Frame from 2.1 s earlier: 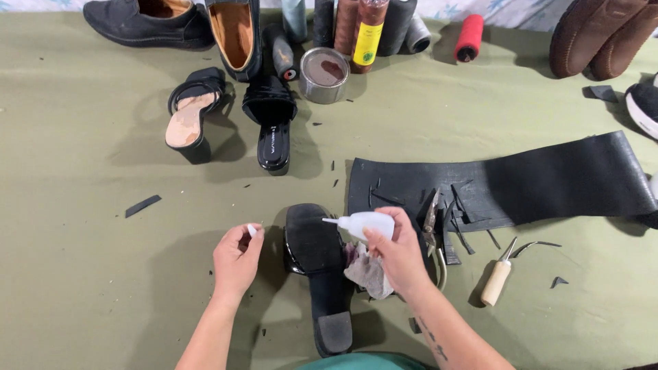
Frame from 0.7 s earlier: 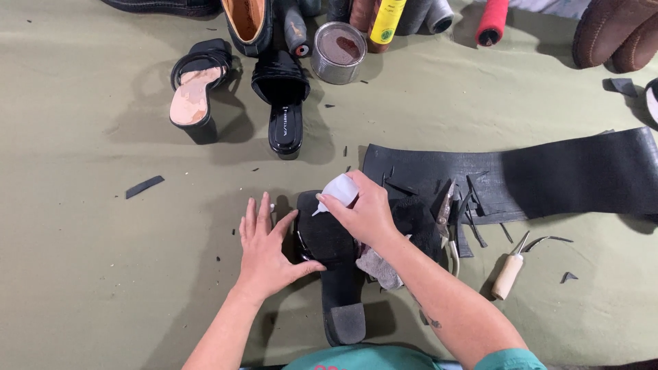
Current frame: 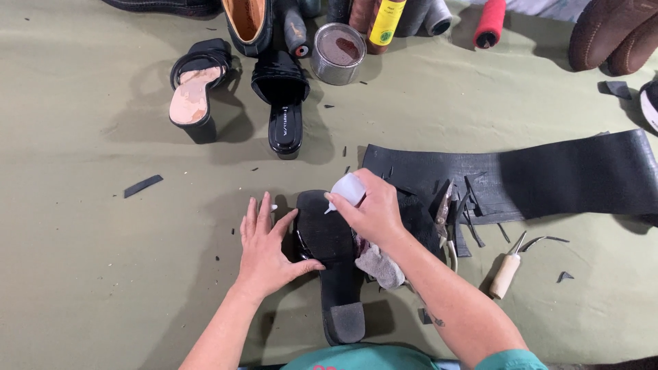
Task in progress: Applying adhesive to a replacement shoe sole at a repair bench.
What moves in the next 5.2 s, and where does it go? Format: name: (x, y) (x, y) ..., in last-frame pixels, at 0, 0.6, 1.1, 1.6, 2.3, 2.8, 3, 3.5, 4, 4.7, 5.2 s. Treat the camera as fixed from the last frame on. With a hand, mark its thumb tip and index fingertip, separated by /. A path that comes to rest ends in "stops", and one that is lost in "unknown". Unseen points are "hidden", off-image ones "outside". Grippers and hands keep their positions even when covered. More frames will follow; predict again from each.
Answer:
white plastic glue bottle: (347, 191) (337, 197) (324, 190) (337, 181) (476, 211) (484, 219) (511, 222) (487, 221) (478, 222) (412, 208) (398, 191)
black rubber half-sole piece: (416, 221) (416, 221) (416, 221) (416, 221) (416, 221) (416, 239) (404, 210) (283, 242) (325, 233) (336, 226) (334, 223)
left hand: (328, 272)/(296, 213) (328, 272)/(297, 213) (289, 228)/(277, 210) (321, 205)/(323, 169) (424, 266)/(423, 228) (410, 221)/(404, 200) (401, 195)/(400, 191) (310, 182)/(329, 212) (321, 200)/(324, 199) (311, 203)/(333, 194) (283, 184)/(337, 184)
right hand: (331, 197)/(346, 186) (321, 202)/(336, 189) (308, 199)/(323, 183) (329, 198)/(335, 166) (495, 206)/(477, 200) (490, 218)/(497, 205) (517, 220)/(521, 208) (495, 220)/(490, 205) (481, 223)/(483, 205) (406, 215)/(421, 186) (391, 197)/(402, 174)

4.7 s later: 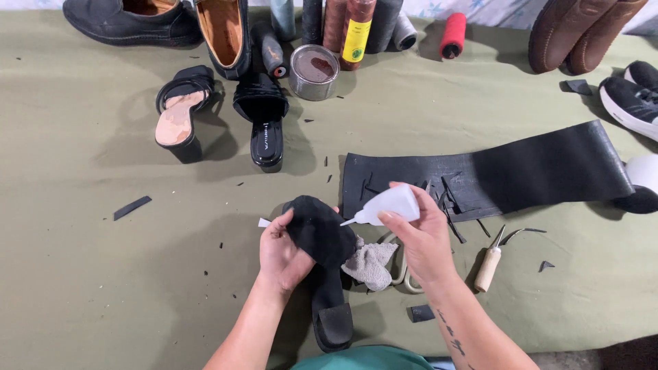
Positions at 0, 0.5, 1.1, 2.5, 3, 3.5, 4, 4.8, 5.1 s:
white plastic glue bottle: (389, 207) (373, 191) (329, 194) (335, 206) (316, 218) (312, 187) (339, 206) (341, 216) (342, 202)
black rubber half-sole piece: (320, 230) (317, 227) (319, 234) (311, 230) (313, 238) (314, 236) (302, 225) (301, 224) (313, 230)
left hand: (294, 210)/(314, 200) (267, 193)/(317, 189) (279, 197)/(321, 204) (264, 194)/(312, 193) (268, 200)/(314, 199) (269, 199)/(315, 205) (250, 191)/(305, 191) (263, 194)/(300, 184) (274, 198)/(311, 191)
right hand: (383, 214)/(395, 186) (367, 197)/(376, 176) (313, 208)/(324, 183) (320, 219)/(330, 199) (300, 230)/(310, 208) (298, 200)/(310, 179) (322, 221)/(332, 199) (327, 229)/(333, 207) (328, 214)/(339, 194)

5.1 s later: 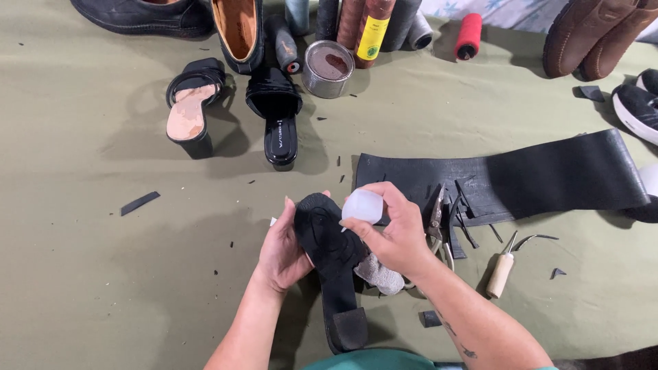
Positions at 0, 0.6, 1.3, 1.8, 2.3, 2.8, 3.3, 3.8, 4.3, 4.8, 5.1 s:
white plastic glue bottle: (362, 207) (361, 188) (342, 186) (326, 215) (335, 234) (346, 233) (351, 210) (360, 205) (370, 196) (378, 223) (376, 201)
black rubber half-sole piece: (327, 233) (333, 242) (336, 248) (331, 246) (324, 231) (323, 231) (332, 237) (326, 233) (332, 236) (326, 231) (331, 235)
left hand: (288, 199)/(325, 193) (298, 205)/(335, 206) (291, 202)/(342, 210) (283, 201)/(334, 209) (290, 189)/(329, 210) (287, 195)/(325, 208) (298, 198)/(335, 209) (292, 192)/(331, 202) (294, 194)/(335, 204) (289, 187)/(334, 200) (294, 190)/(335, 206)
right hand: (347, 219)/(359, 199) (341, 198)/(352, 182) (323, 199)/(339, 178) (307, 231)/(318, 204) (318, 251)/(327, 221) (329, 250)/(337, 222) (333, 224)/(344, 200) (342, 218)/(355, 195) (353, 209)/(366, 188) (360, 236)/(372, 212) (357, 213)/(371, 192)

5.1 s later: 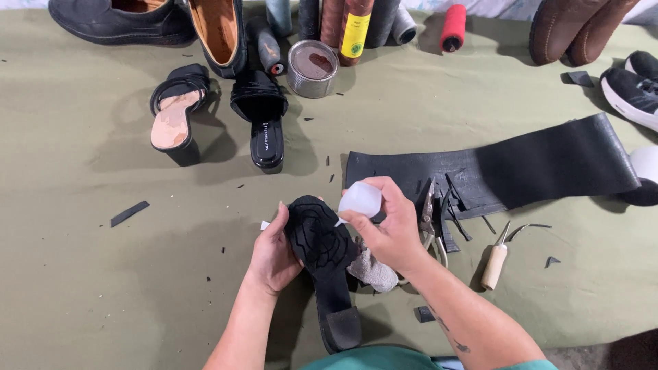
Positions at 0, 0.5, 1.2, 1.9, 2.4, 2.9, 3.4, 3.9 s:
white plastic glue bottle: (360, 201) (355, 194) (339, 176) (407, 151) (433, 146) (436, 110) (433, 111) (438, 109)
black rubber half-sole piece: (320, 236) (321, 239) (327, 246) (315, 235) (308, 233) (307, 230) (302, 229) (308, 229)
left hand: (280, 194)/(322, 207) (279, 196)/(322, 208) (288, 203)/(325, 212) (261, 193)/(317, 198) (255, 199)/(311, 196) (252, 195)/(306, 192) (249, 196)/(304, 189) (264, 201)/(304, 193)
right hand: (343, 214)/(356, 192) (339, 205)/(352, 184) (322, 188)/(337, 167) (420, 147)/(410, 148) (446, 137)/(431, 138) (426, 114)/(433, 110) (417, 119)/(441, 109) (356, 216)/(339, 219)

